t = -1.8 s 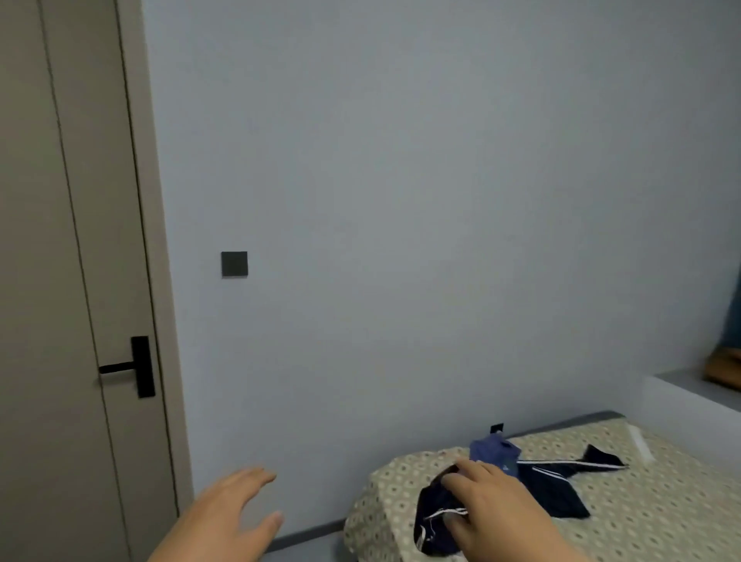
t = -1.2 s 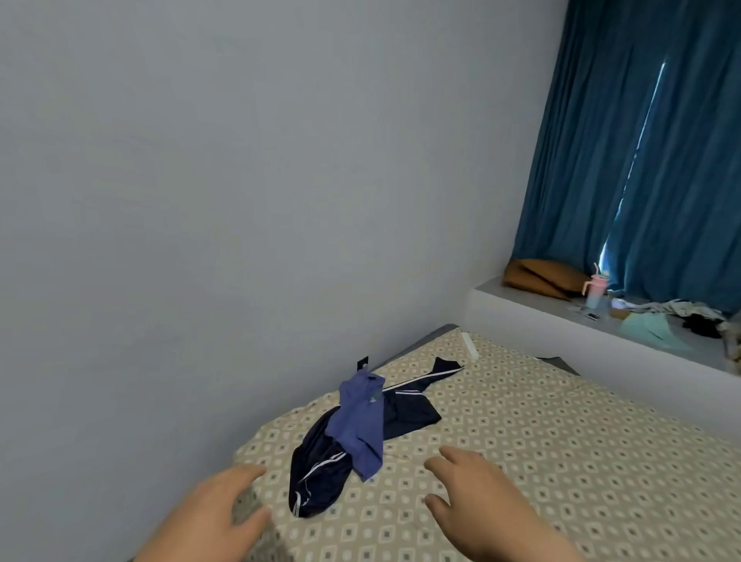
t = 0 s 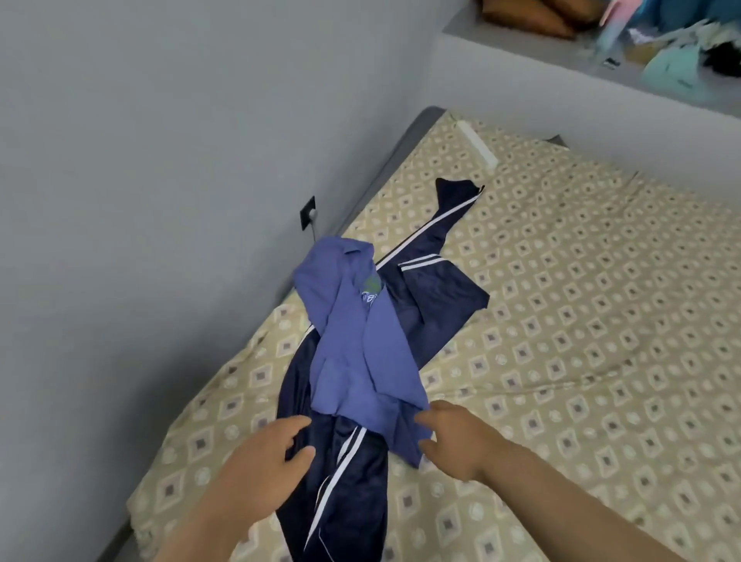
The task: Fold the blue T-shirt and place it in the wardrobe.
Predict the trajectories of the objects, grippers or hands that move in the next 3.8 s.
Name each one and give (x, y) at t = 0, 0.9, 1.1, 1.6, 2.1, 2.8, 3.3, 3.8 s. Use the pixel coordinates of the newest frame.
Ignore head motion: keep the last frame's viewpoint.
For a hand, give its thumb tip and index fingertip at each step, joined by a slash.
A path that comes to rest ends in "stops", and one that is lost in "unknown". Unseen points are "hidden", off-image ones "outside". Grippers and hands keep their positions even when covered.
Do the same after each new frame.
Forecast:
blue T-shirt with leaf embroidery: (360, 343) (438, 359) (581, 422) hidden hidden hidden hidden hidden
left hand: (309, 439)/(307, 407) (465, 435)/(443, 361) (515, 438)/(538, 442) unknown
right hand: (424, 437)/(421, 432) (515, 389)/(507, 371) (699, 439)/(659, 406) unknown

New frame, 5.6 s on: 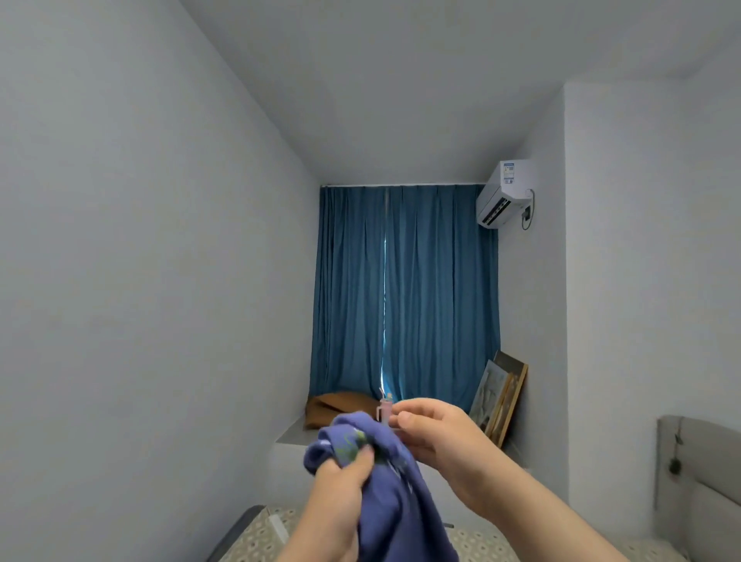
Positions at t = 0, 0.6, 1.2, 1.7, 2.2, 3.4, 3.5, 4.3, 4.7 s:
blue T-shirt with leaf embroidery: (391, 504) (379, 536) outside outside outside outside outside outside outside
left hand: (374, 448)/(384, 449) (282, 465)/(290, 464) (371, 448)/(370, 473) (308, 420)/(342, 437) (307, 476)/(308, 486) (369, 466)/(380, 471) (337, 478)/(344, 479) outside outside
right hand: (397, 422)/(389, 416) (445, 449)/(459, 467) (397, 392)/(382, 392) outside (471, 456)/(456, 475) outside outside outside outside

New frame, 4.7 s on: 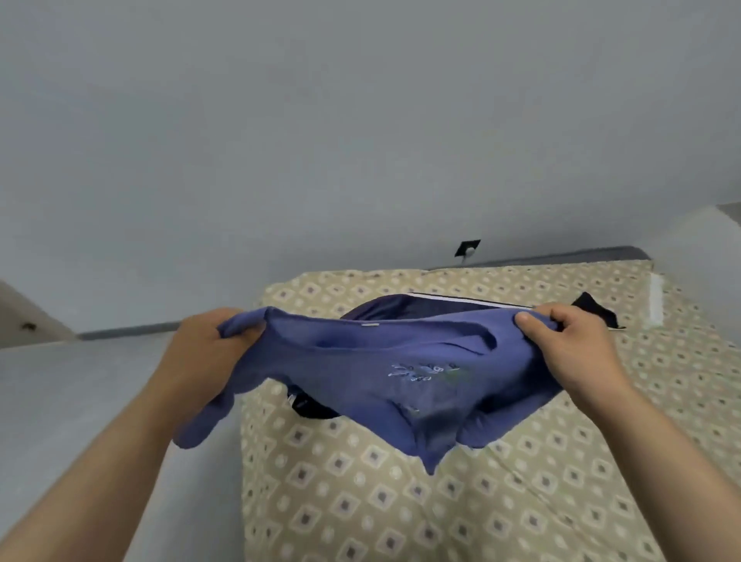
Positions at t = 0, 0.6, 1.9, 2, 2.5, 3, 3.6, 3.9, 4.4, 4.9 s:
blue T-shirt with leaf embroidery: (394, 377) (351, 447) outside outside hidden outside outside outside (416, 555) outside
left hand: (258, 327)/(259, 341) (273, 483)/(287, 486) unknown
right hand: (515, 314)/(526, 335) (442, 425)/(442, 443) outside unknown

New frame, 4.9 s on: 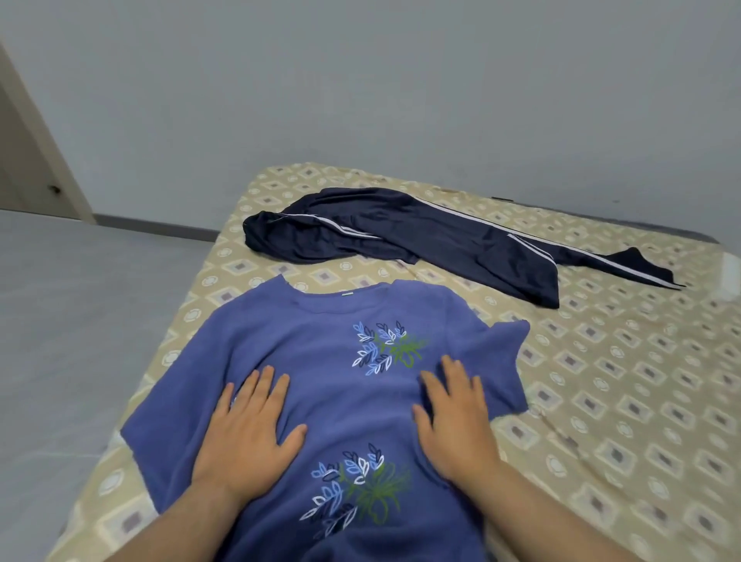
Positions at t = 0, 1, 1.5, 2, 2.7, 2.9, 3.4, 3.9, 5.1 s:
blue T-shirt with leaf embroidery: (342, 429) (318, 434) (319, 441) (310, 445) (300, 493) (298, 517) (308, 561) outside outside
left hand: (299, 420)/(280, 371) (110, 338)/(104, 346) (129, 376)/(140, 372) (178, 495)/(148, 448) outside outside outside outside outside
right hand: (420, 407)/(426, 381) (373, 422)/(382, 398) (371, 422)/(381, 396) (371, 420)/(380, 392) outside outside outside outside outside

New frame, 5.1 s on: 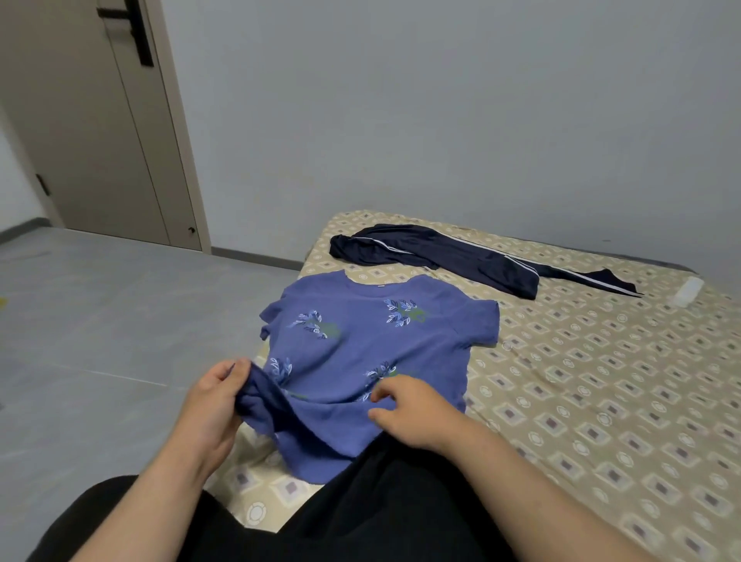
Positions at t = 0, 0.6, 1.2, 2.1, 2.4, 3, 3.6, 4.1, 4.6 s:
blue T-shirt with leaf embroidery: (365, 365) (364, 366) (373, 373) (362, 371) (361, 367) (377, 366) (379, 374) (371, 348) (368, 339)
left hand: (245, 360)/(252, 374) (230, 351)/(247, 354) (226, 427)/(250, 413) (223, 394)/(232, 386) (224, 398)/(237, 396) (244, 416)/(253, 398) (262, 438)/(275, 435) (197, 329)/(209, 317) (171, 323)/(187, 313)
right hand: (374, 412)/(372, 407) (366, 381)/(363, 376) (520, 363)/(509, 360) (362, 434)/(364, 416) (365, 410)/(368, 403) (521, 326)/(522, 331) (566, 439)/(563, 457) (533, 387)/(541, 392) (583, 380)/(591, 367)

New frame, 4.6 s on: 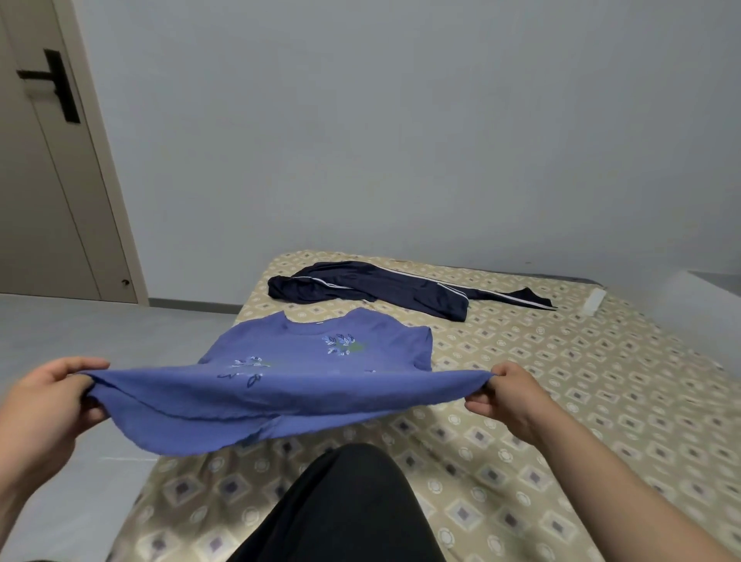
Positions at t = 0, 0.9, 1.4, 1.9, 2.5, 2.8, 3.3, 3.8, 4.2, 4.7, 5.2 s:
blue T-shirt with leaf embroidery: (307, 377) (325, 416) (326, 437) (326, 437) (326, 437) (318, 418) (335, 403) (376, 404) (393, 392) (366, 385) (370, 372)
left hand: (76, 382)/(94, 369) (84, 505)/(108, 494) (181, 505)/(179, 517) (334, 468)/(339, 465) (331, 421)/(326, 424) (381, 425)/(367, 405) (384, 402)/(374, 396) (429, 346)/(425, 344) (439, 337)/(438, 339) (389, 341)/(394, 331) (399, 352)/(398, 336)
right hand: (487, 390)/(489, 376) (536, 442)/(516, 425) (456, 440)/(439, 434) (340, 440)/(334, 455) (426, 385)/(433, 380) (443, 382)/(447, 388) (438, 385)/(440, 366) (445, 375)/(442, 388) (452, 367)/(453, 380) (413, 414)/(413, 398) (408, 395)/(404, 377)

